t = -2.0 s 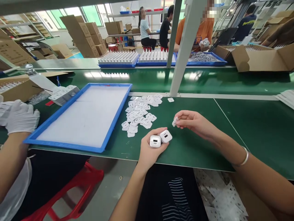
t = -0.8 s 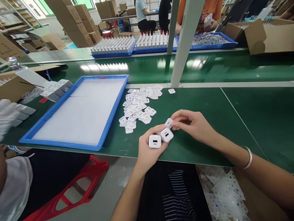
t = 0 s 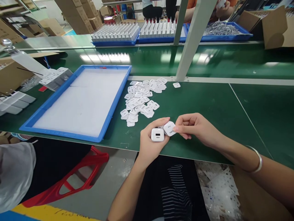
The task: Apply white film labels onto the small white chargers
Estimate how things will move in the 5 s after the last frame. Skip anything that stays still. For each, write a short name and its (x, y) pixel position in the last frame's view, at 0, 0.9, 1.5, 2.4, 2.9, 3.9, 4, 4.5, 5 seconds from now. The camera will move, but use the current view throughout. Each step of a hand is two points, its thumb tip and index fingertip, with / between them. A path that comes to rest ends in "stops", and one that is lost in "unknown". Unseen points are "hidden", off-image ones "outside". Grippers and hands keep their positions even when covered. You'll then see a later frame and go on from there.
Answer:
white charger: (169, 129) (170, 130) (169, 129) (171, 129) (171, 130) hidden hidden (175, 133) (175, 132)
white charger: (158, 135) (158, 135) (157, 135) (158, 133) (158, 134) (162, 137) stops
white film label: (170, 128) (170, 129) (169, 129) (171, 129) (171, 130) hidden hidden (175, 133) (175, 132)
white film label: hidden hidden hidden (178, 84) (182, 88) (163, 137) (164, 137) (176, 124) (177, 120)
left hand: (172, 134)/(170, 122) (173, 135)/(172, 123) (173, 135)/(171, 123) (174, 137)/(172, 123) (174, 137)/(173, 125) (177, 138)/(176, 127) stops
right hand: (172, 130)/(180, 134) (171, 131)/(182, 135) (169, 132)/(186, 135) (176, 88)/(180, 84) (179, 90)/(182, 89) (166, 136)/(159, 134) (166, 136)/(159, 133) (174, 126)/(177, 119) (178, 119)/(179, 120)

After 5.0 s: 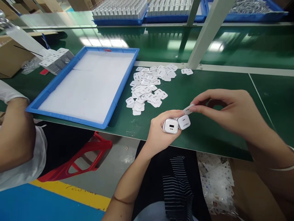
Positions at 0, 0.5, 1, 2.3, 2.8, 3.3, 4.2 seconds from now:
white charger: (184, 122) hidden hidden (180, 120) (181, 119) (192, 110) (190, 136)
white charger: (171, 126) (171, 126) (172, 127) (170, 126) (164, 124) (166, 123) hidden
white film label: (184, 122) hidden hidden hidden (180, 119) (181, 109) hidden
white film label: (189, 109) (175, 126) (174, 126) (171, 126) (165, 124) (166, 122) hidden
left hand: (185, 128)/(186, 117) (186, 128)/(187, 118) (185, 127)/(187, 117) (184, 127)/(185, 116) (185, 128)/(182, 114) (179, 122)/(176, 113) (174, 131)/(173, 131)
right hand: (191, 107)/(192, 109) (177, 129)/(185, 125) (173, 130)/(186, 123) (174, 126)/(189, 124) (182, 130)/(169, 106) (192, 120)/(182, 103) (186, 136)/(174, 134)

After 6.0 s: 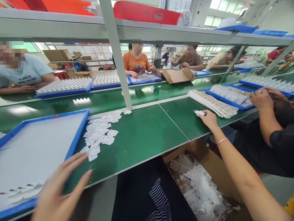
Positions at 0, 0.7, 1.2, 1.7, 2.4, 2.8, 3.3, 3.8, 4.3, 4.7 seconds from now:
white charger: (200, 114) (97, 155) (94, 158) (113, 152) (115, 150) stops
white film label: hidden hidden (118, 117) (126, 135) (123, 141) (122, 148) stops
left hand: (99, 168)/(99, 154) (110, 152)/(106, 146) (110, 154)/(106, 149) (124, 153)/(121, 150) (123, 152)/(121, 144) (124, 153)/(125, 145) stops
right hand: (194, 113)/(200, 112) (114, 115)/(116, 113) (114, 117)/(116, 115) (125, 135)/(126, 136) (123, 141)/(126, 141) (122, 147)/(126, 147) (122, 150)/(126, 147) (122, 149)/(126, 147) (121, 148)/(127, 147) (120, 149)/(125, 146)

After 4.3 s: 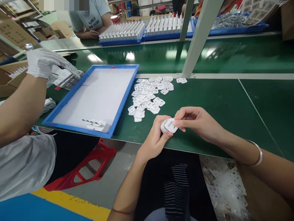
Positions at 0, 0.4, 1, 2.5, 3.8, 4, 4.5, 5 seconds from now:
white charger: (167, 126) (167, 126) (169, 128) (160, 132) (113, 121) (107, 119) stops
white film label: (171, 125) (171, 125) (173, 127) (161, 131) hidden hidden hidden hidden
white charger: hidden hidden hidden hidden outside (193, 121) (145, 122) (148, 126)
left hand: (171, 132)/(172, 120) (172, 132)/(173, 121) (174, 133)/(175, 121) (169, 133)/(166, 132) unknown
right hand: (173, 125)/(180, 126) (172, 126)/(178, 124) (174, 128)/(181, 121) (173, 104)/(172, 118) outside (198, 115)/(202, 111) (155, 93)/(157, 92) (164, 85)/(166, 85)

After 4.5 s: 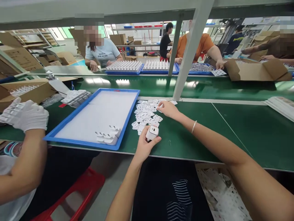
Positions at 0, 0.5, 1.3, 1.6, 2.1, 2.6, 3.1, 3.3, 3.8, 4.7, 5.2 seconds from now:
white charger: (152, 133) (154, 135) (157, 133) (152, 135) (157, 136) (159, 136) (159, 136) (160, 136) (160, 136) (157, 137) (155, 139)
white film label: hidden (166, 106) (166, 121) (165, 122) (164, 132) (162, 136) (163, 136) (163, 136) (162, 136) (157, 138) (155, 139)
left hand: (161, 136)/(157, 127) (163, 140)/(160, 131) (162, 140)/(159, 129) (159, 136)/(151, 130) (165, 142)/(159, 131) (159, 140)/(162, 131) (159, 140)/(163, 132) (159, 138)/(163, 132) (161, 140)/(162, 132) (165, 144)/(158, 135) (160, 140)/(160, 139)
right hand: (156, 111)/(157, 110) (162, 105)/(164, 105) (165, 120)/(168, 121) (165, 121)/(168, 123) (163, 130)/(169, 134) (162, 135)/(170, 138) (161, 137)/(171, 139) (160, 136)/(170, 138) (161, 138)/(171, 139) (162, 122)/(164, 139) (160, 125)/(163, 140)

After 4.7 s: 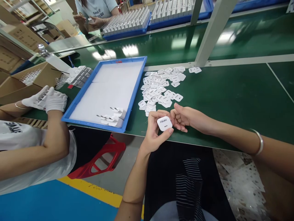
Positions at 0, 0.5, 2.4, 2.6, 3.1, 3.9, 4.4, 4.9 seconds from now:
white charger: (164, 123) (161, 126) hidden (109, 111) stops
white charger: hidden hidden outside (225, 94) (152, 117) (165, 124) (169, 122) (171, 123)
white film label: hidden hidden hidden hidden (176, 97) (181, 109) (176, 119) (174, 122)
left hand: (174, 131)/(165, 119) (168, 127)/(169, 124) unknown
right hand: (172, 101)/(175, 124) (170, 106)/(173, 124) outside (226, 89)/(224, 84) (172, 95)/(176, 95) (183, 109)/(180, 106) (178, 120)/(184, 123) (175, 122)/(185, 126)

